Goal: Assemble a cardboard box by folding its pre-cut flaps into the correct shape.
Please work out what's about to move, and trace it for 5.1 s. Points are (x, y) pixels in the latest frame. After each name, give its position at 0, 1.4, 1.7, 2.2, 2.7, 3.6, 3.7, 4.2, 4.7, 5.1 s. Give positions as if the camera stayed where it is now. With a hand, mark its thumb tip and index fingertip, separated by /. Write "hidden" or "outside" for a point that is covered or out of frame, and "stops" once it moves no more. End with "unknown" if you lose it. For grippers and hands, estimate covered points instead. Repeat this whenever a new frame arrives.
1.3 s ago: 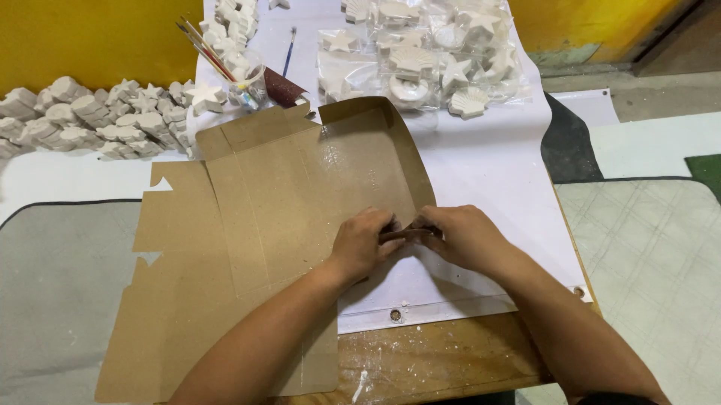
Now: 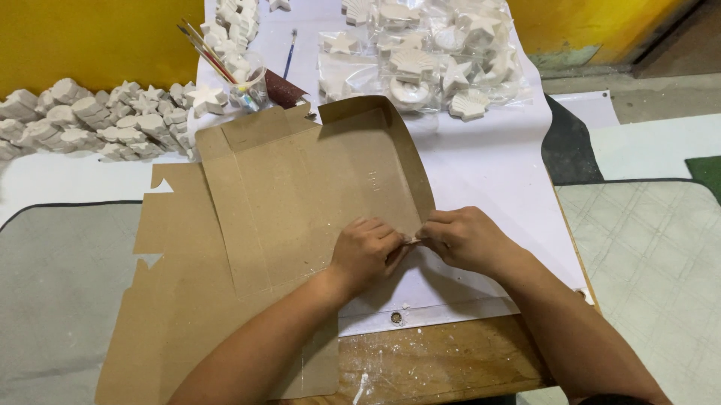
brown die-cut cardboard box: (319, 188) (355, 236) (390, 276) (365, 210) (391, 146) (378, 170) (377, 171) (382, 164) (391, 183) (390, 199)
left hand: (403, 243)/(401, 244) (427, 324)/(423, 274) (321, 188)/(288, 152) (296, 171)/(234, 118) (313, 164)/(273, 164) (323, 171)/(306, 151) (320, 166)/(298, 148) (325, 170)/(303, 153) (327, 206)/(335, 184) (270, 162)/(345, 178)
right hand: (423, 237)/(423, 239) (439, 166)/(430, 162) (440, 173)/(428, 166) (461, 149)/(455, 137) (526, 159)/(521, 157) (456, 185)/(452, 183) (453, 184)/(458, 178) (390, 234)/(383, 211) (376, 235)/(389, 240) (389, 251)/(386, 233)

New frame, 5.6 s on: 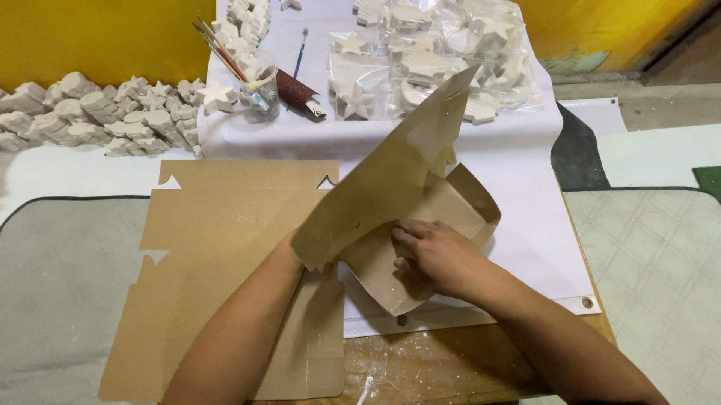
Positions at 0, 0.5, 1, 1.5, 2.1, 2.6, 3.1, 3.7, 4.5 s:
brown die-cut cardboard box: (398, 206) (413, 220) (412, 222) (403, 214) (410, 231) (396, 247) (398, 249) (411, 259) (403, 207)
left hand: (339, 181)/(385, 207) (364, 202)/(403, 201) (370, 203)/(407, 206) (374, 194)/(415, 203) (383, 202)/(416, 212) (352, 187)/(393, 170) (371, 194)/(400, 179) (396, 208)/(399, 184) (382, 228)/(403, 213)
right hand: (398, 264)/(394, 237) (399, 260)/(398, 242) (399, 261)/(399, 247) (407, 236)/(424, 227) (432, 228)/(439, 221) (418, 244)/(409, 233) (414, 235)/(416, 235) (404, 236)/(405, 220) (402, 253)/(431, 211)

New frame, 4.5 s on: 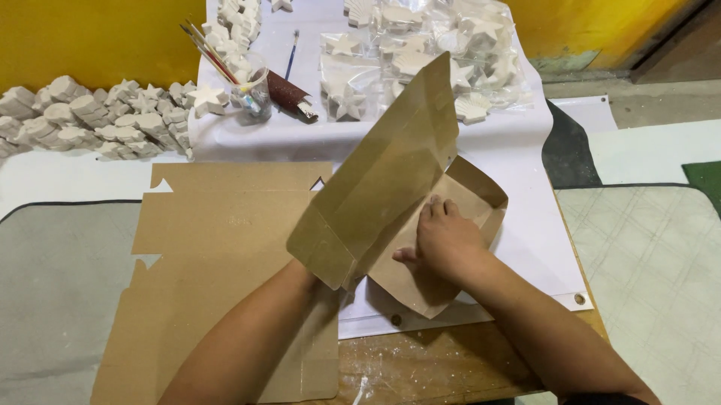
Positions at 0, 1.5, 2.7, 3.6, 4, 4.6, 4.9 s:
brown die-cut cardboard box: (401, 205) (417, 180) (449, 212) (442, 155) (439, 158) (429, 163) (427, 162)
left hand: (380, 225)/(400, 211) (345, 194)/(372, 181) (350, 194)/(414, 213) (362, 194)/(376, 199) (369, 194)/(372, 192) (368, 215)/(369, 213) (368, 215)/(370, 217)
right hand: (400, 251)/(429, 208) (401, 241)/(402, 233) (410, 283)/(408, 257) (398, 218)/(406, 223) (400, 225)/(397, 225) (397, 234)/(393, 232) (398, 233)/(394, 237)

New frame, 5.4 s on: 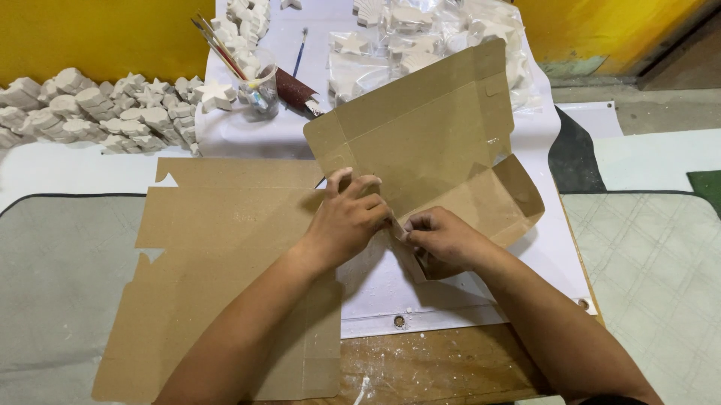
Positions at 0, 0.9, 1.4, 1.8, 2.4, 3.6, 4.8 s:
left hand: (387, 219)/(383, 218) (386, 218)/(382, 215) (388, 219)/(381, 221) (387, 221)/(376, 227) (385, 223)/(376, 230) (383, 229)/(381, 238) (378, 224)/(383, 230)
right hand: (408, 238)/(406, 245) (409, 242)/(407, 251) (407, 239)/(405, 246) (405, 241)/(400, 245) (405, 241)/(400, 244) (403, 234)/(394, 242) (398, 261)/(406, 269)

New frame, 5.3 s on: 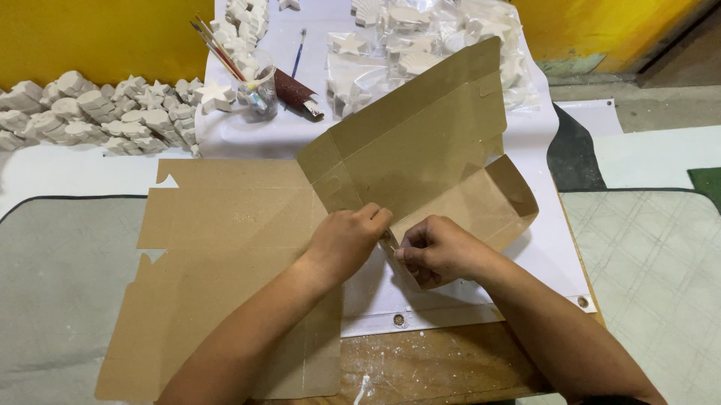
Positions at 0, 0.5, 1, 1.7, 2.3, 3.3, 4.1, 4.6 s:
brown die-cut cardboard box: (424, 169) (423, 171) (422, 171) (409, 150) (393, 158) stops
left hand: (375, 226)/(374, 230) (371, 225)/(374, 231) (373, 229)/(375, 235) (377, 232)/(376, 239) (360, 233)/(365, 238) (364, 237)/(370, 242) (360, 241)/(370, 243) (360, 243)/(379, 240)
right hand: (402, 260)/(409, 273) (400, 259)/(404, 269) (403, 254)/(407, 261) (412, 248)/(411, 248) (396, 258)/(395, 257) (394, 262)/(400, 264) (394, 272)/(399, 268) (395, 271)/(399, 269)

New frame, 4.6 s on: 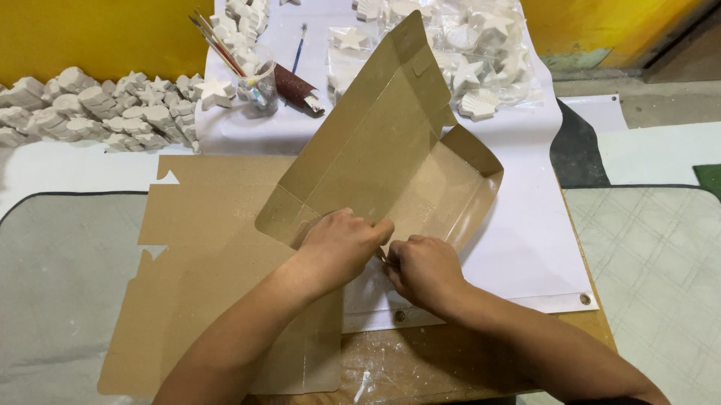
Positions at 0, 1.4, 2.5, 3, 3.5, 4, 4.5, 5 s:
brown die-cut cardboard box: (392, 155) (395, 153) (399, 156) (406, 158) (411, 161) stops
left hand: (359, 242)/(377, 239) (371, 245)/(377, 242) (373, 238)/(380, 245) (378, 239)/(383, 247) (381, 239)/(386, 246) (384, 236)/(389, 245) (384, 242)/(387, 248) (374, 234)/(377, 248)
right hand: (394, 270)/(398, 267) (392, 261)/(403, 260) (401, 267)/(403, 268) (401, 263)/(401, 265) (399, 265)/(409, 267) (404, 259)/(400, 255) (405, 260)/(401, 261) (408, 272)/(415, 279)

